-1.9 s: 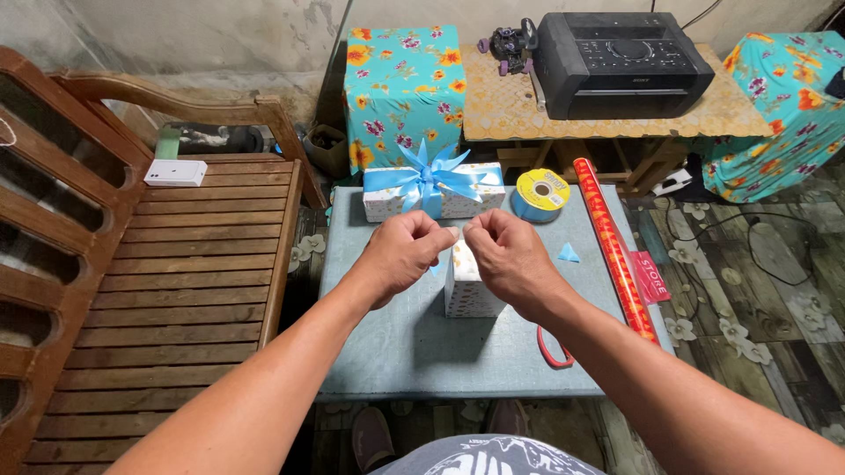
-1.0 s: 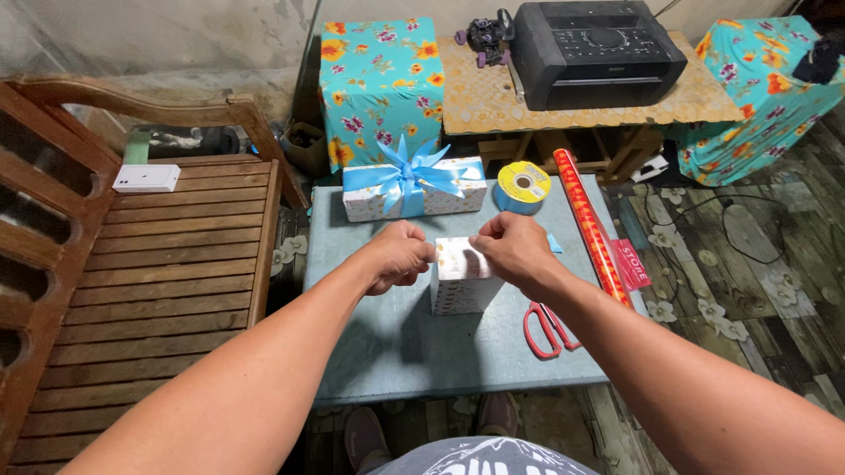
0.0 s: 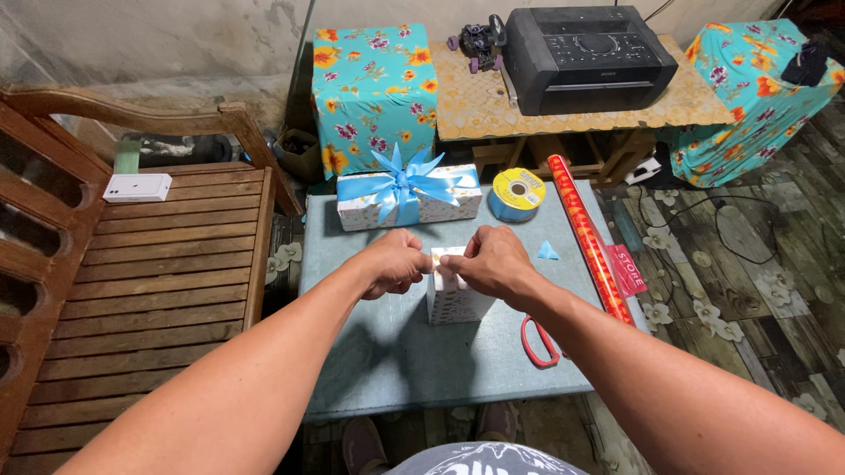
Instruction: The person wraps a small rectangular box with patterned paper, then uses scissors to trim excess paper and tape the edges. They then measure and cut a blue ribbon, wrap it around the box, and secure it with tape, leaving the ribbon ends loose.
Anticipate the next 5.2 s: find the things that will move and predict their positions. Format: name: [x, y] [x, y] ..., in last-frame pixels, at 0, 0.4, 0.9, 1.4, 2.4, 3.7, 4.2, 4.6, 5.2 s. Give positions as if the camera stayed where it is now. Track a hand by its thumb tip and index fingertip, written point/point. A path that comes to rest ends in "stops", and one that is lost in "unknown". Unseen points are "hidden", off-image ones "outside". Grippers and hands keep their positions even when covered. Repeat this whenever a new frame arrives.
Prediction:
small box wrapped in white patterned paper: [458, 289] [458, 289] [458, 289] [458, 289] [458, 289] [458, 289] [470, 277] stops
red-handled scissors: [535, 329] [535, 329] [535, 329] [555, 304] [457, 335] [498, 302] [543, 286] [543, 320] [537, 328]
left hand: [434, 267]/[424, 252] [434, 270]/[410, 265] [418, 263]/[416, 264] [417, 263]/[406, 261] [413, 264]/[417, 263] [417, 244]/[406, 259] [446, 263]/[426, 262] [443, 247]/[436, 246] [452, 275]/[441, 288]
right hand: [443, 262]/[474, 263] [442, 270]/[474, 261] [539, 277]/[553, 288] [537, 327]/[557, 318] [452, 311]/[460, 357] [465, 289]/[493, 300] [517, 293]/[549, 299] [536, 332]/[554, 323] [483, 241]/[477, 268]

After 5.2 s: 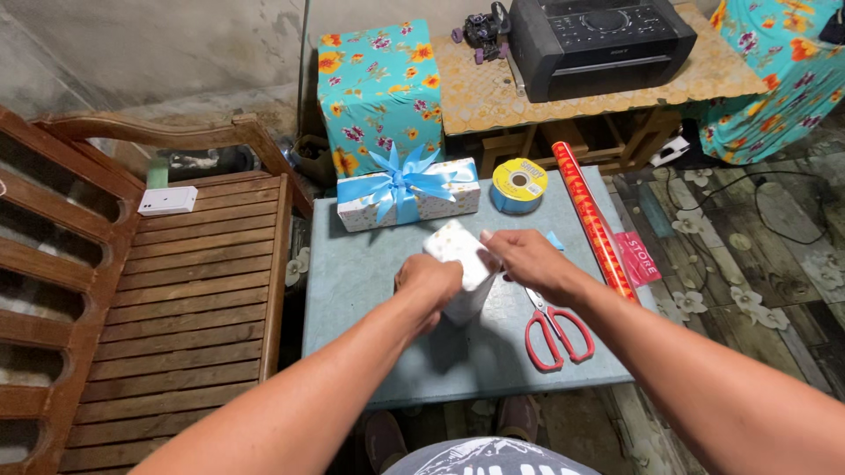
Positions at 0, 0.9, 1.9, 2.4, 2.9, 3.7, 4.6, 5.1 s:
small box wrapped in white patterned paper: [465, 268] [443, 271] stops
left hand: [451, 271]/[442, 285] [423, 235]/[423, 232] [411, 210]/[411, 207] [414, 219]/[415, 220] [415, 244]/[411, 247] [415, 262]/[409, 266] [415, 261]/[410, 264] [421, 265]/[402, 276]
right hand: [481, 236]/[479, 264] [457, 258]/[472, 232] [416, 216]/[422, 220] [425, 219]/[438, 211] [431, 239]/[439, 236] [419, 258]/[448, 252] [419, 264]/[447, 251] [427, 264]/[450, 250]

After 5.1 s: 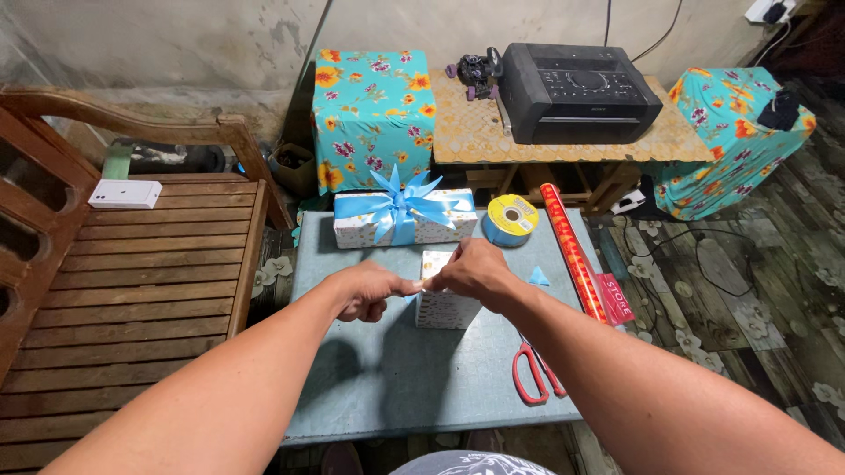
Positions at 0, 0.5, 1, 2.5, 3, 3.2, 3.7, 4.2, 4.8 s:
small box wrapped in white patterned paper: [446, 296] [446, 296] [446, 296] [446, 296] [450, 284] [451, 285] [464, 298] [466, 305] [466, 305]
red-handled scissors: [529, 354] [526, 351] [529, 344] [432, 341] [505, 260] [503, 254] [514, 248] [472, 225] [465, 226]
left hand: [423, 286]/[401, 295] [405, 286]/[402, 288] [403, 282]/[399, 280] [408, 280]/[408, 283] [418, 271]/[399, 283] [422, 270]/[405, 302] [395, 273]/[399, 283] [422, 254]/[434, 262] [417, 282]/[417, 287]
right hand: [431, 286]/[452, 275] [522, 352]/[545, 363] [528, 371]/[541, 362] [413, 327]/[424, 367] [466, 265]/[493, 275] [464, 268]/[486, 264] [483, 269]/[505, 263] [440, 255]/[446, 241] [445, 257]/[453, 248]

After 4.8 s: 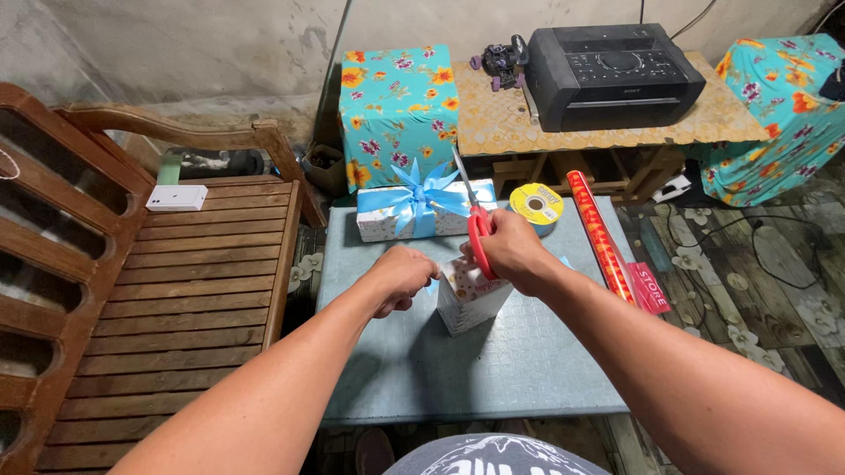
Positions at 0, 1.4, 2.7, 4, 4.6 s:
red-handled scissors: [475, 215] [457, 219] [467, 311] [479, 320] [507, 240]
left hand: [436, 273]/[436, 278] [443, 275]/[438, 283] [429, 271]/[429, 279] [424, 253]/[416, 272] [435, 270]/[429, 276]
right hand: [461, 248]/[470, 239] [446, 266]/[473, 240] [452, 301]/[477, 338] [456, 327]/[483, 351] [475, 265]/[511, 262]

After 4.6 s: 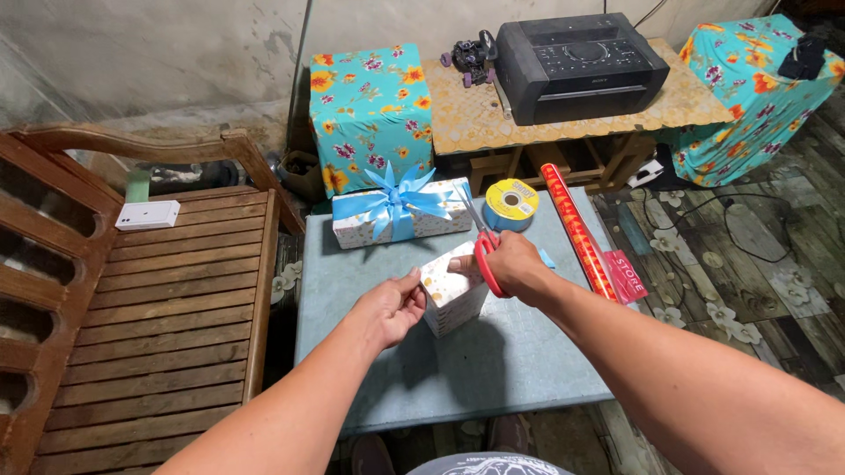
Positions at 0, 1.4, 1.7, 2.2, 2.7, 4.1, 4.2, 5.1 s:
red-handled scissors: [483, 237] [447, 216] [446, 219] [454, 220] [454, 228] [471, 232] [471, 230] [478, 344]
small roll of clear tape: hidden [396, 272] [401, 267] hidden hidden hidden hidden [402, 302]
left hand: [414, 271]/[408, 278] [403, 246]/[397, 213] [414, 243]/[400, 206] [417, 244]/[403, 205] [423, 270]/[418, 277] [423, 289]/[415, 291] [428, 286]/[416, 295] [419, 290]/[419, 296]
right hand: [451, 266]/[488, 260] [417, 246]/[432, 242] [421, 251]/[429, 243] [424, 249]/[427, 249] [432, 261]/[445, 260] [457, 270]/[478, 254] [457, 270]/[477, 255] [458, 328]/[491, 375]

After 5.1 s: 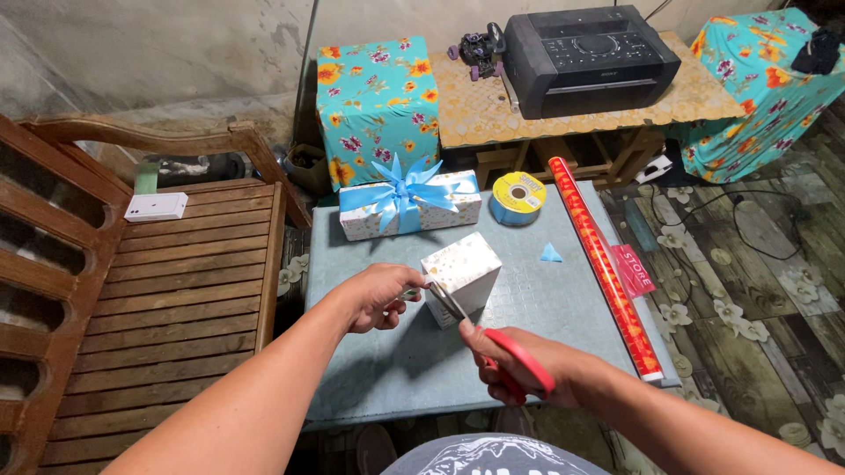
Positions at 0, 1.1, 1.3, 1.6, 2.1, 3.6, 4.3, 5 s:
red-handled scissors: [483, 334] [456, 331] [479, 309] [513, 228] [506, 242] [570, 289] [575, 296] [575, 296]
small roll of clear tape: [407, 294] hidden hidden hidden hidden [476, 288] [554, 295] [580, 290]
left hand: [423, 282]/[424, 288] [407, 280]/[410, 284] [419, 258]/[403, 287] [431, 261]/[416, 282] [406, 271]/[408, 283] [485, 298]/[477, 288] [546, 278]/[528, 291] [462, 285]/[442, 236]
right hand: [463, 317]/[496, 364] [432, 324]/[466, 360] [451, 312]/[469, 327] [481, 242]/[519, 251] [475, 256]/[501, 266] [549, 299]/[580, 304] [549, 311]/[544, 283] [532, 305]/[549, 247]

